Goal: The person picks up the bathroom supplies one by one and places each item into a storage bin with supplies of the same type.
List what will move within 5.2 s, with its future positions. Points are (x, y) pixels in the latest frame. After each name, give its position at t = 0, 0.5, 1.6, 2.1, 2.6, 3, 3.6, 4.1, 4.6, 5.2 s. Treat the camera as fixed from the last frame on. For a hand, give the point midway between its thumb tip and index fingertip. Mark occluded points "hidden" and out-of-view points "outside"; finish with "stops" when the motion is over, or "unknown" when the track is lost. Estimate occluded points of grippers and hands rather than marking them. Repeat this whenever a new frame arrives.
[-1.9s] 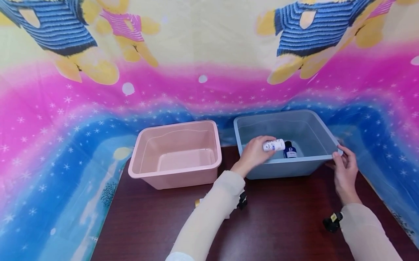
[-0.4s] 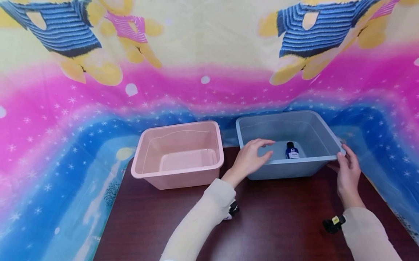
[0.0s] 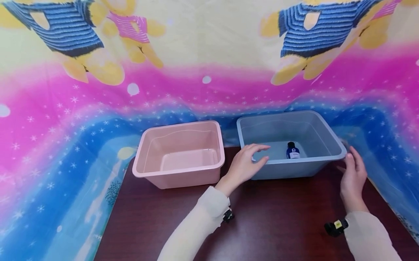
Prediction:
left hand: (272, 153) (264, 162) (244, 173) (231, 180) (217, 188) (211, 192) (198, 193) (190, 194) stops
right hand: (353, 151) (358, 158) (328, 175) (304, 177) (287, 177) (277, 173) (256, 168) (241, 164) (230, 160) (223, 154)

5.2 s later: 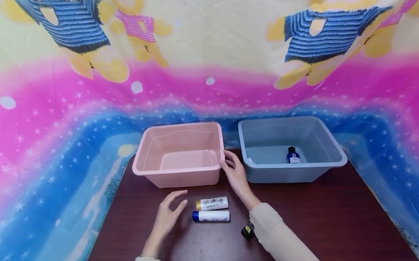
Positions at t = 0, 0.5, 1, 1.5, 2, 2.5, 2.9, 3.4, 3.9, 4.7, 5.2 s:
white tube with blue cap: (211, 216) (211, 216) (211, 216) (211, 216) (211, 216) (212, 216) (212, 215) (212, 216) (212, 216) (206, 212) (203, 206)
left hand: (189, 197) (193, 200) (203, 207) (206, 210) (214, 211) (221, 213) (223, 216) (222, 217) (221, 217) (213, 212) (210, 206)

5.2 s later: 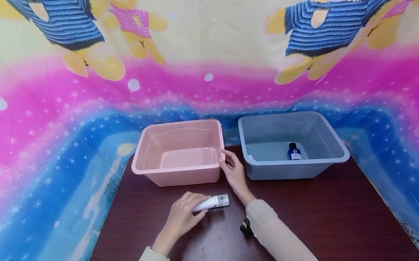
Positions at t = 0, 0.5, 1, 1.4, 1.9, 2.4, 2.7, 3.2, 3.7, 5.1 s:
white tube with blue cap: (203, 205) (199, 199) (193, 189) (188, 180) (180, 165) (173, 159) (172, 156) (171, 152) (171, 149) (175, 149)
left hand: (210, 205) (205, 198) (198, 189) (193, 180) (184, 166) (178, 159) (177, 157) (177, 152) (176, 148) (181, 150)

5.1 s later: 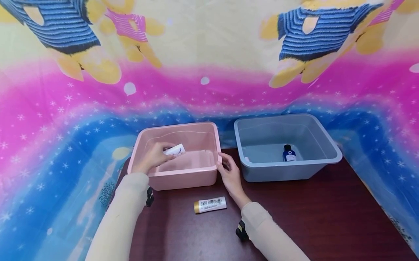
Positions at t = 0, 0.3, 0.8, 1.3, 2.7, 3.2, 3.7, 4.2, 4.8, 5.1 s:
white tube with blue cap: (172, 152) (174, 152) (181, 163) stops
left hand: (178, 152) (179, 152) (177, 148) (176, 146) (172, 155) (175, 165) (185, 179) (193, 189) (200, 197) (204, 200)

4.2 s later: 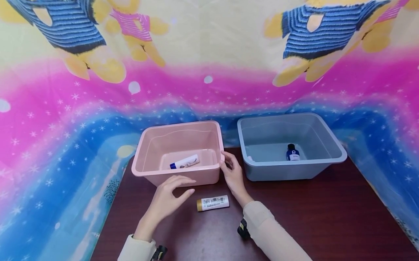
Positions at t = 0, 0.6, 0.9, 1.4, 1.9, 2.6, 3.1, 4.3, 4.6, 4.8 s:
left hand: (196, 187) (203, 195) (207, 198) (215, 204) (217, 204) (218, 202) (219, 200) (221, 204) stops

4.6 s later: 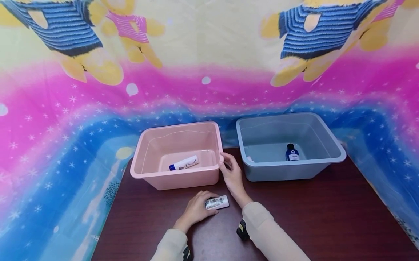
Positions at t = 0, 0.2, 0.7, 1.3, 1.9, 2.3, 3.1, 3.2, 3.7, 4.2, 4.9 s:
white tube with gold cap: (213, 203) (213, 203) (212, 202) (210, 200) (207, 199) (206, 199) (201, 196) (201, 196) (199, 193) (194, 188) (187, 179)
left hand: (221, 205) (221, 205) (219, 204) (216, 201) (213, 199) (211, 199) (206, 196) (206, 196) (204, 193) (199, 188) (192, 178)

